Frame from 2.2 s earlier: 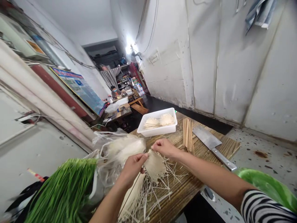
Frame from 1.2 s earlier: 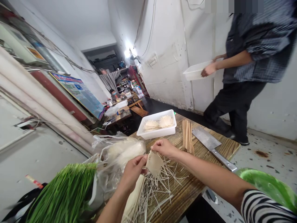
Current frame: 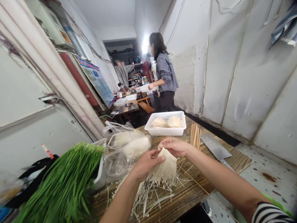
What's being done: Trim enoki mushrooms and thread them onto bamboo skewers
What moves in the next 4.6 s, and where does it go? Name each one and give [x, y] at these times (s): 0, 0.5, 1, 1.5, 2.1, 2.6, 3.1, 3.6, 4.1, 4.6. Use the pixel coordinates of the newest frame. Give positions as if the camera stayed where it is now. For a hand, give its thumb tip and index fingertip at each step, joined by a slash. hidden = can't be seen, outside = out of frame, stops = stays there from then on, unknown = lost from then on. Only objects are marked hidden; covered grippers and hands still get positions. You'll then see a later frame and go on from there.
enoki mushroom bunch on a bamboo skewer: [166, 166] [160, 168] [164, 179] [167, 181] [165, 181] [165, 172] [173, 154] [173, 160] stops
left hand: [166, 158]/[167, 154] [160, 160]/[161, 161] [163, 173]/[163, 167] [165, 174]/[166, 171] [161, 173]/[161, 169] [161, 171]/[159, 156] [153, 172]/[156, 158] [173, 188]/[171, 170] [177, 187]/[174, 168] [162, 177]/[156, 160]
right hand: [159, 146]/[159, 150] [175, 165]/[173, 169] [177, 170]/[177, 179] [178, 172]/[179, 182] [177, 173]/[177, 181] [177, 166]/[175, 173] [179, 161]/[180, 166] [188, 182]/[188, 184] [187, 182]/[187, 186] [187, 181]/[185, 184]

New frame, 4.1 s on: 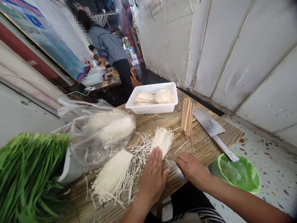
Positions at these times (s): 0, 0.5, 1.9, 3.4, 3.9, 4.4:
enoki mushroom bunch on a bamboo skewer: [162, 141] [161, 142] [140, 148] [153, 75] [164, 96] [164, 95]
left hand: [166, 168]/[163, 151] [148, 163]/[140, 147] [135, 161]/[134, 148] [146, 76]/[146, 79] [156, 95]/[157, 97] [152, 98]/[153, 99]
right hand: [177, 163]/[177, 167] [177, 162]/[175, 165] [144, 182]/[148, 176] unknown

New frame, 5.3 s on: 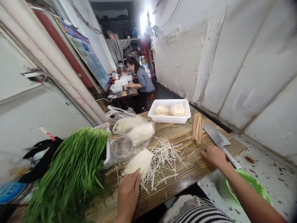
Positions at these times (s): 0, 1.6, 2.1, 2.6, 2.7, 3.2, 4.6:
flat enoki mushroom bunch: [139, 164] [141, 166] [140, 165] [130, 161] [127, 156] [127, 140] [146, 154]
thin bamboo skewer: hidden hidden hidden hidden [179, 174] [186, 149] [186, 136]
left hand: [139, 176]/[141, 169] [150, 155]/[144, 154] [147, 157]/[145, 159] [125, 150]/[126, 147] [122, 147]/[124, 145] [127, 139]/[129, 132] [143, 144]/[144, 139]
right hand: [204, 150]/[206, 153] [190, 183]/[191, 183] [182, 181]/[183, 183] [185, 177]/[180, 180] [184, 177]/[180, 181] [191, 150]/[182, 148] [171, 140]/[162, 140]

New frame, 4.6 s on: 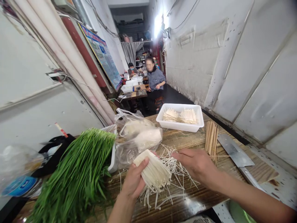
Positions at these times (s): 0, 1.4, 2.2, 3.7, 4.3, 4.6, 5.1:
flat enoki mushroom bunch: [153, 170] [154, 173] [154, 174] [157, 177] [156, 175] [158, 170] [160, 175]
thin bamboo skewer: [202, 156] [207, 155] [207, 155] [185, 158] [177, 159] [178, 159] [179, 162]
left hand: [150, 157]/[151, 151] [153, 159]/[157, 157] [156, 161]/[160, 159] [164, 168]/[166, 162] [164, 168]/[165, 158] [160, 166]/[162, 157] [165, 170]/[169, 163]
right hand: [183, 158]/[172, 156] [184, 156]/[173, 156] [185, 157]/[176, 157] [182, 160]/[173, 162] [179, 160]/[170, 161] [181, 160]/[172, 162] [184, 163]/[175, 166]

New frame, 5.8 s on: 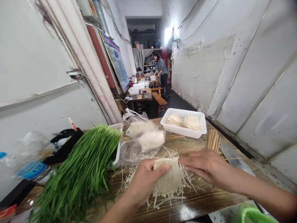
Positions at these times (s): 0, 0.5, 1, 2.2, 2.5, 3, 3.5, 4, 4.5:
flat enoki mushroom bunch: [168, 175] [170, 184] [168, 186] [171, 192] [173, 191] [177, 187] [175, 184] [174, 183] [176, 187]
thin bamboo skewer: [183, 162] [184, 165] [183, 167] [185, 169] [187, 168] [188, 167] stops
left hand: [172, 166]/[176, 163] [174, 173]/[178, 169] [172, 176]/[174, 168] [170, 177]/[174, 170] [174, 175]/[179, 172] [181, 174]/[183, 168] [172, 172]/[177, 164] [170, 170]/[176, 162] [172, 172]/[180, 167]
right hand: [188, 166]/[177, 165] [192, 170]/[179, 175] [192, 172]/[176, 172] [192, 175]/[180, 179] [194, 175]/[190, 184] [190, 171]/[205, 178] [196, 172]/[192, 175] [202, 170]/[184, 167] [203, 168]/[185, 168]

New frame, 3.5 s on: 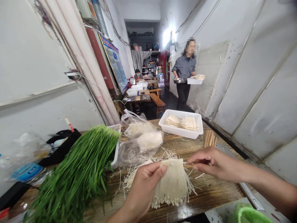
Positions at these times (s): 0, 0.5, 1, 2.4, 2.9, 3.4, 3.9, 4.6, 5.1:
flat enoki mushroom bunch: [172, 180] [171, 180] [173, 183] [175, 175] [173, 172] [170, 165] [180, 147] [176, 162] [177, 162]
thin bamboo skewer: [186, 163] [185, 162] [186, 163] [188, 163] [187, 163] [184, 161] [188, 158] [182, 178] [184, 181]
left hand: [169, 168]/[174, 162] [167, 167]/[174, 160] [169, 168]/[176, 164] [172, 174]/[172, 158] [165, 169]/[165, 159] [161, 163]/[159, 153] [154, 166]/[156, 159] [171, 186]/[170, 169] [177, 192]/[175, 172]
right hand: [191, 168]/[189, 172] [197, 167]/[180, 164] [198, 165]/[182, 165] [191, 166]/[181, 167] [189, 168]/[181, 170] [185, 161]/[181, 162] [189, 161]/[183, 158] [186, 182]/[183, 181] [190, 188]/[185, 183]

